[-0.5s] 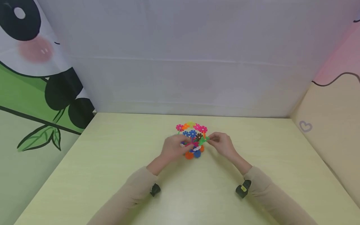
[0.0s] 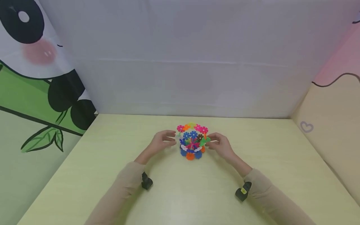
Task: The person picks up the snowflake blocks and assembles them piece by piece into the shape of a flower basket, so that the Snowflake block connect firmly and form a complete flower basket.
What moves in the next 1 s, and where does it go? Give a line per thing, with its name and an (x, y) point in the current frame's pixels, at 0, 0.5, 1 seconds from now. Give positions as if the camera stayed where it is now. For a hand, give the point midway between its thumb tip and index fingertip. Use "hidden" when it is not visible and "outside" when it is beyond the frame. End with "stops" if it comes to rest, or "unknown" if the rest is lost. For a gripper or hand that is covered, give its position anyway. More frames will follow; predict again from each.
colorful snowflake block flower basket: (192, 141) (195, 143) (200, 136)
left hand: (171, 137) (176, 138) (182, 132)
right hand: (202, 140) (204, 139) (209, 132)

